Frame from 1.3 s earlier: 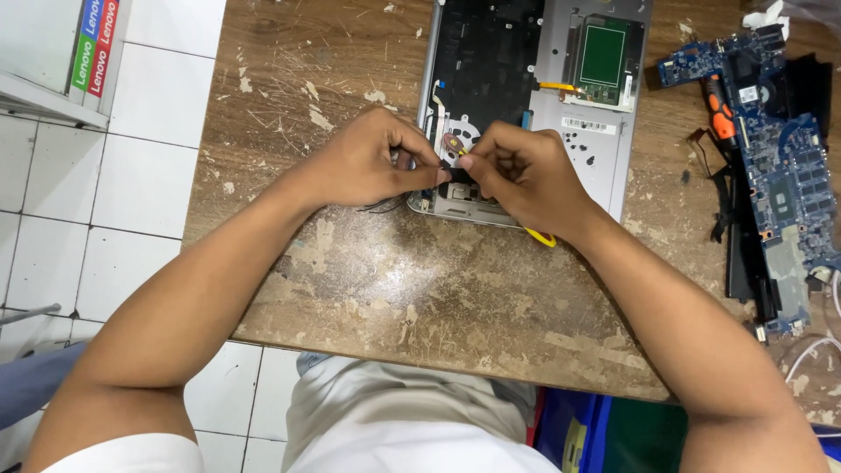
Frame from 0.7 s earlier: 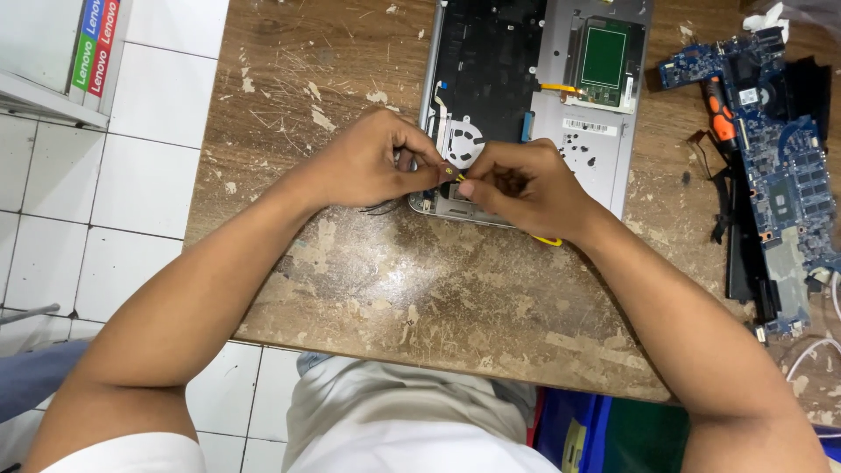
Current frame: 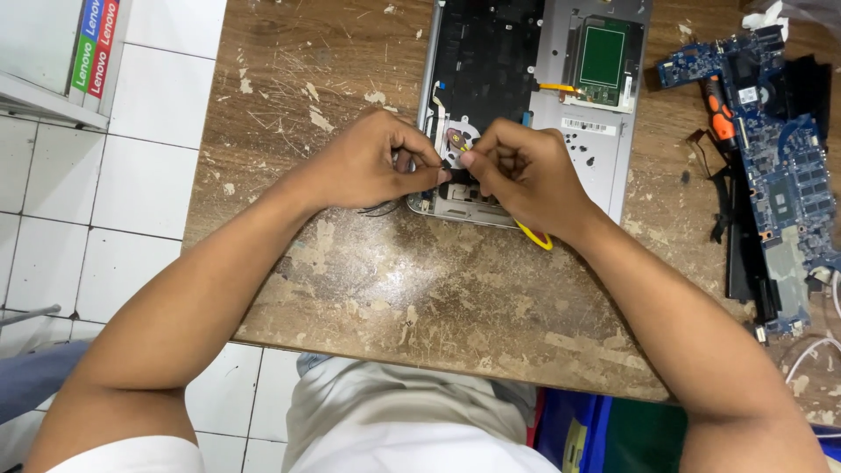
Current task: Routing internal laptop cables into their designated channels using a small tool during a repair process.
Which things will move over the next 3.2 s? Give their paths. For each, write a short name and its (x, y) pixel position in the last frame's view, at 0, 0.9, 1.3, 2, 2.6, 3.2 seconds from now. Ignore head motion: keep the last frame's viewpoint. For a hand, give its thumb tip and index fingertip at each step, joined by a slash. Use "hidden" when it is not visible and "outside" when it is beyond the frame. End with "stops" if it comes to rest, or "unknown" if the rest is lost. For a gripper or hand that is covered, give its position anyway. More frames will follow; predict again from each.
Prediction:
small yellow-handled tool: (530, 233) (547, 241) (538, 233) (544, 236) (542, 232) (554, 236)
thin black laptop cable: (392, 206) (391, 206) (394, 207) (395, 205) (440, 181) (413, 205)
right hand: (466, 163)/(468, 173) (465, 183)/(469, 193) (467, 168)/(473, 182) (469, 176)/(473, 187) (465, 171)/(479, 181) (478, 172)/(483, 177)

